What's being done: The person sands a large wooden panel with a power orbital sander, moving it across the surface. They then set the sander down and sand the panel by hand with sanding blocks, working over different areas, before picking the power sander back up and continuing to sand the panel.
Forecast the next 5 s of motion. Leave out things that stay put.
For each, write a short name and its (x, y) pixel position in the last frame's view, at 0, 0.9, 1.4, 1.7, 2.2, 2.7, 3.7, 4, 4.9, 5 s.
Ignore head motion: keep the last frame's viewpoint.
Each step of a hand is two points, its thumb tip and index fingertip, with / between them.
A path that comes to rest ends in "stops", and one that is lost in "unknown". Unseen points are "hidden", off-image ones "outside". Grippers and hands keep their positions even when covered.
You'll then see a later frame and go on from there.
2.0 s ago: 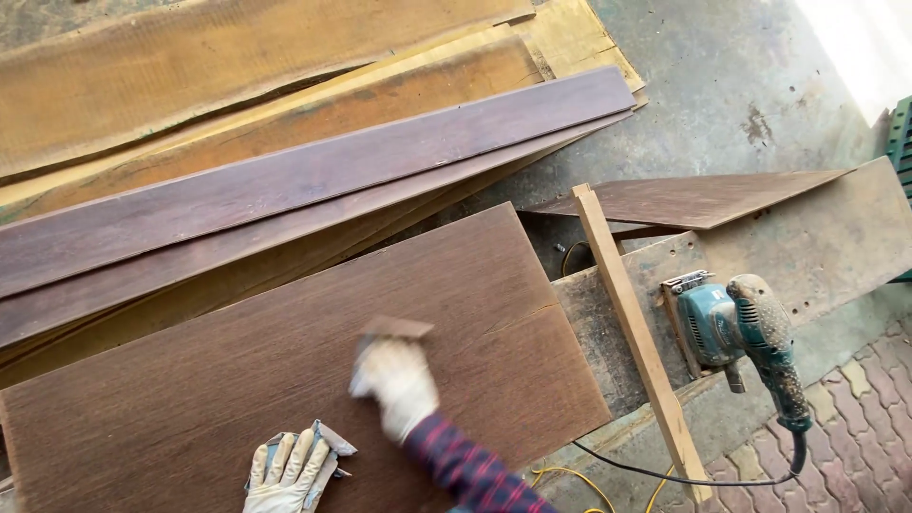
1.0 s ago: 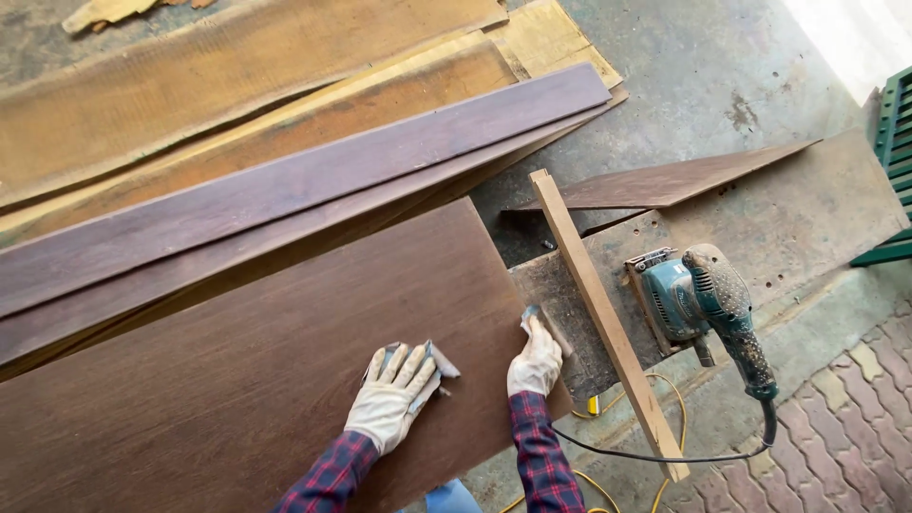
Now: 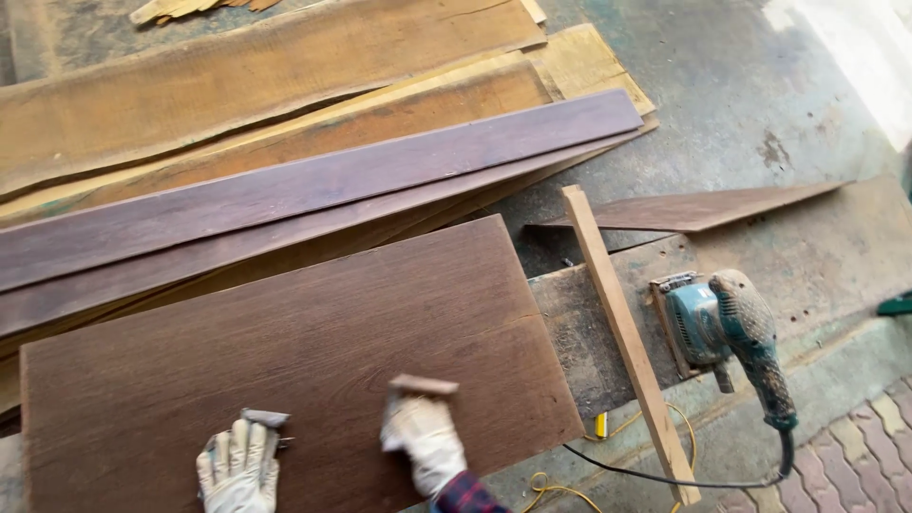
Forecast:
brown sanding block with sandpaper: (418, 399) (494, 352) (636, 438) (532, 419) (418, 398) (289, 447) (239, 434) (244, 433) (204, 477) (235, 460)
worn gray folded sandpaper: (259, 430) (264, 474) outside outside outside outside outside outside outside outside
left hand: (287, 448)/(282, 420) (243, 490)/(242, 485) outside unknown
right hand: (417, 421)/(414, 403) (483, 376)/(466, 373) outside unknown

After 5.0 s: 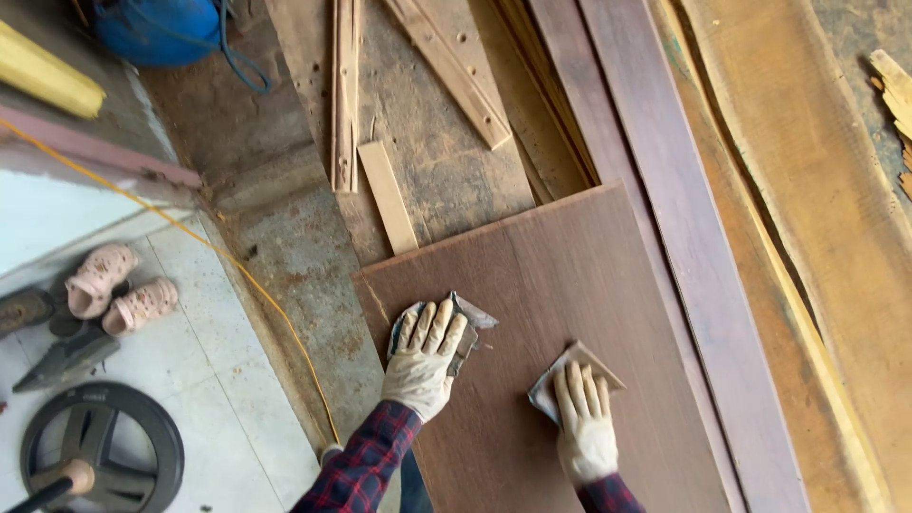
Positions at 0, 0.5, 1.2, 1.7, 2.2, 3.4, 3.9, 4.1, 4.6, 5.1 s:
brown sanding block with sandpaper: (573, 380) (557, 374) (490, 294) (405, 246) (466, 238) (396, 233) (390, 271) (412, 313) (404, 255) (439, 321)
worn gray folded sandpaper: (450, 325) (455, 336) (505, 417) (501, 427) (506, 410) (506, 381) (498, 378) (496, 390) (504, 385) (492, 406)
left hand: (454, 369)/(457, 312) (458, 375)/(463, 325) (500, 447)/(520, 410) (501, 457)/(520, 425) (505, 442)/(522, 404) (499, 404)/(514, 373) (490, 398)/(510, 369) (487, 400)/(511, 377) (497, 412)/(514, 379) (486, 416)/(508, 389)
right hand: (576, 401)/(561, 361) (567, 395)/(542, 356) (493, 315)/(475, 279) (430, 271)/(402, 246) (484, 262)/(470, 229) (424, 274)/(382, 254) (410, 293)/(377, 281) (423, 320)/(393, 317) (423, 276)/(385, 260) (450, 328)/(415, 322)

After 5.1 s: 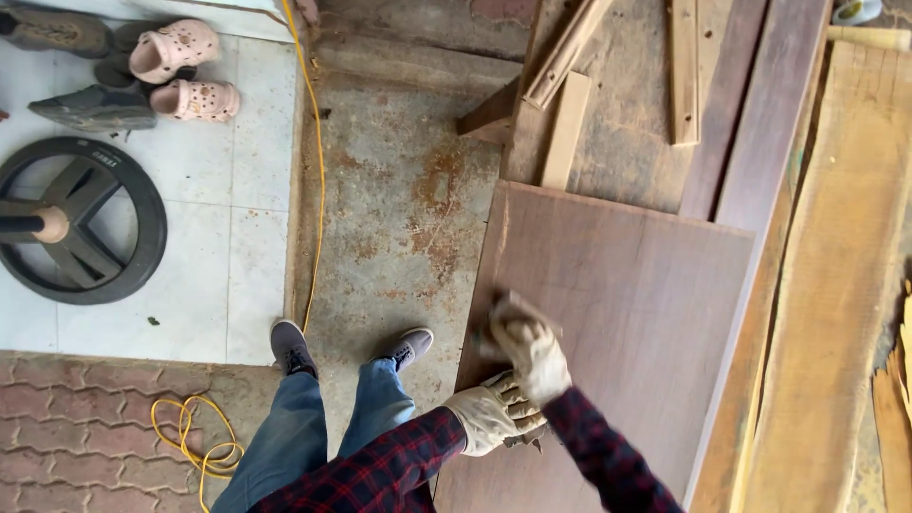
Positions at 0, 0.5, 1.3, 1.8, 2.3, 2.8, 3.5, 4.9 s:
brown sanding block with sandpaper: (517, 323) (532, 342) (572, 206) (570, 249) (581, 438) (609, 504) outside outside
worn gray folded sandpaper: (522, 425) (521, 424) (531, 416) (528, 417) (515, 278) (550, 289) (580, 366) outside
left hand: (513, 432)/(543, 418) (516, 436)/(543, 415) (509, 436)/(546, 411) (503, 440)/(540, 417) (506, 324)/(531, 275) (527, 314)/(564, 289) (549, 379)/(591, 375) outside
right hand: (522, 335)/(496, 311) (536, 352)/(517, 327) (567, 238)/(554, 206) (571, 281)/(553, 249) (567, 439)/(572, 419) (586, 512)/(610, 492) outside outside

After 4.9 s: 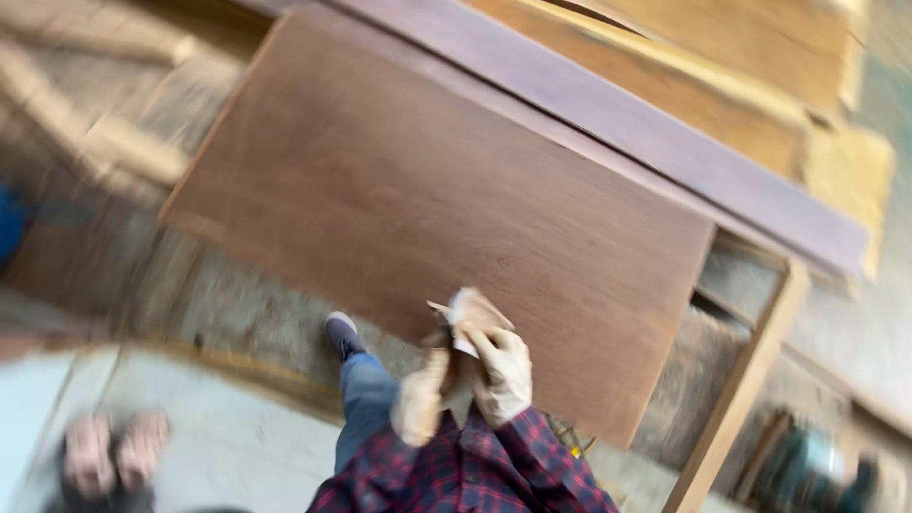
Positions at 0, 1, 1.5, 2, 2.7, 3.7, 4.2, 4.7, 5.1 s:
teal power orbital sander: (812, 473) (755, 473) (707, 432) (599, 398) (541, 370) (607, 396) (462, 383) (496, 369) (620, 374)
brown sanding block with sandpaper: (477, 316) (474, 357) (431, 359) (360, 453) (618, 333) (704, 395) (509, 321) (561, 322) (720, 373)
worn gray folded sandpaper: (450, 342) (450, 382) (407, 395) (341, 497) (593, 343) (679, 400) (485, 325) (536, 322) (696, 369)
left hand: (438, 356)/(447, 334) (466, 399)/(458, 373) (421, 386)/(413, 360) (353, 483)/(345, 464) (576, 347)/(578, 329) (655, 387)/(654, 373) (460, 338)/(463, 315) (507, 327)/(510, 307) (671, 355)/(672, 340)
right hand: (478, 359)/(475, 334) (743, 507)/(737, 500) (731, 512)/(737, 500) (642, 445)/(640, 421) (574, 408)/(578, 377) (645, 445)/(653, 417) (480, 415)/(497, 388) (531, 403)/(539, 379) (657, 427)/(666, 407)

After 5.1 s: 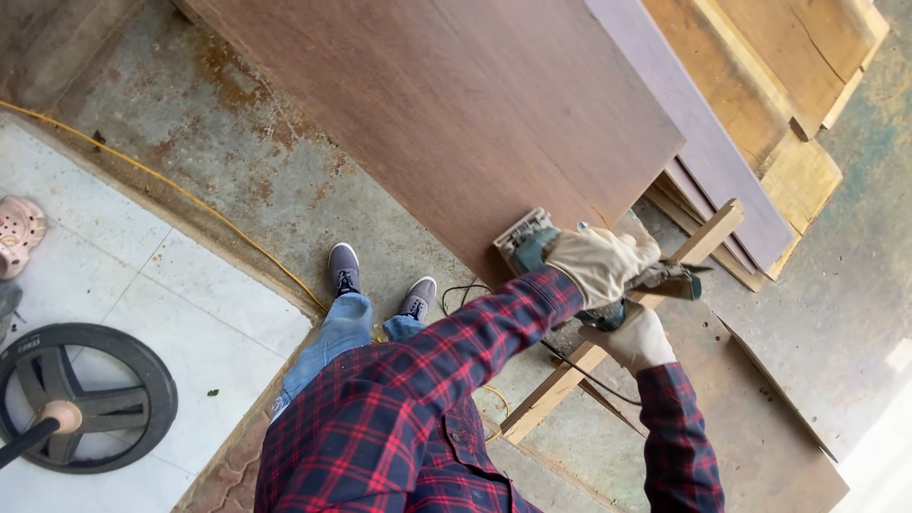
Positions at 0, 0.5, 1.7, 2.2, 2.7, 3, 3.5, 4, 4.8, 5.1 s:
teal power orbital sander: (567, 274) (560, 227) (610, 238) (569, 254) (549, 291) (534, 290) (440, 206) (268, 34) outside outside
brown sanding block with sandpaper: (667, 282) (666, 217) (716, 232) (670, 254) (647, 295) (629, 282) (530, 174) outside outside (347, 11)
worn gray folded sandpaper: (646, 274) (644, 209) (698, 224) (651, 246) (624, 287) (603, 275) (502, 162) outside outside outside
left hand: (626, 254)/(633, 241) (612, 197)/(625, 186) (680, 210)/(666, 206) (638, 229)/(637, 220) (604, 279)/(611, 267) (578, 275)/(591, 255) (481, 168)/(496, 138) outside outside outside
right hand: (583, 334)/(598, 322) (583, 284)/(596, 269) (626, 296)/(637, 279) (590, 313)/(597, 296) (566, 348)/(579, 331) (549, 343)/(565, 328) (458, 261)/(483, 252) (272, 87)/(315, 88) (262, 33)/(296, 57) (226, 24)/(259, 58)

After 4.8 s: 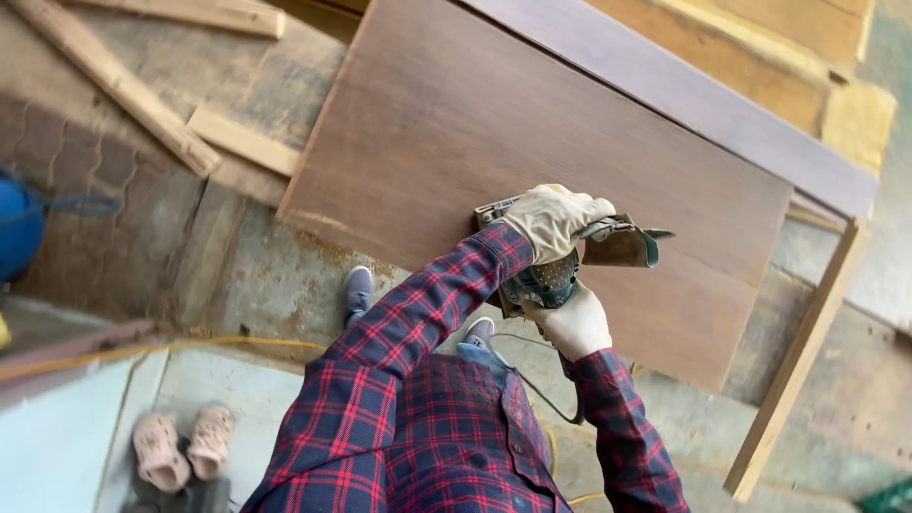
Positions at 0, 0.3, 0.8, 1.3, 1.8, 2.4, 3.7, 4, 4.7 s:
teal power orbital sander: (533, 268) (515, 276) (505, 291) (504, 296) (538, 289) (692, 327) (623, 336) (602, 341) (593, 284)
brown sanding block with sandpaper: (621, 245) (603, 281) (589, 309) (583, 311) (617, 289) (783, 344) (718, 364) (689, 372) (681, 284)
worn gray folded sandpaper: (600, 228) (588, 260) (574, 286) (567, 286) (598, 262) (773, 320) (706, 339) (679, 348) (666, 262)
left hand: (581, 224)/(605, 212) (572, 255)/(600, 245) (567, 293)/(588, 281) (554, 288)/(581, 283) (595, 264)/(613, 263) (759, 310)/(781, 314) (690, 334)/(719, 332) (661, 349)/(694, 341) (650, 259)/(670, 252)
right hand: (525, 304)/(542, 302) (498, 308)/(516, 313) (481, 322)/(508, 324) (476, 318)/(501, 323) (511, 310)/(530, 310) (667, 351)/(673, 361) (596, 366)/(610, 366) (574, 372)/(591, 373) (576, 318)/(593, 329)

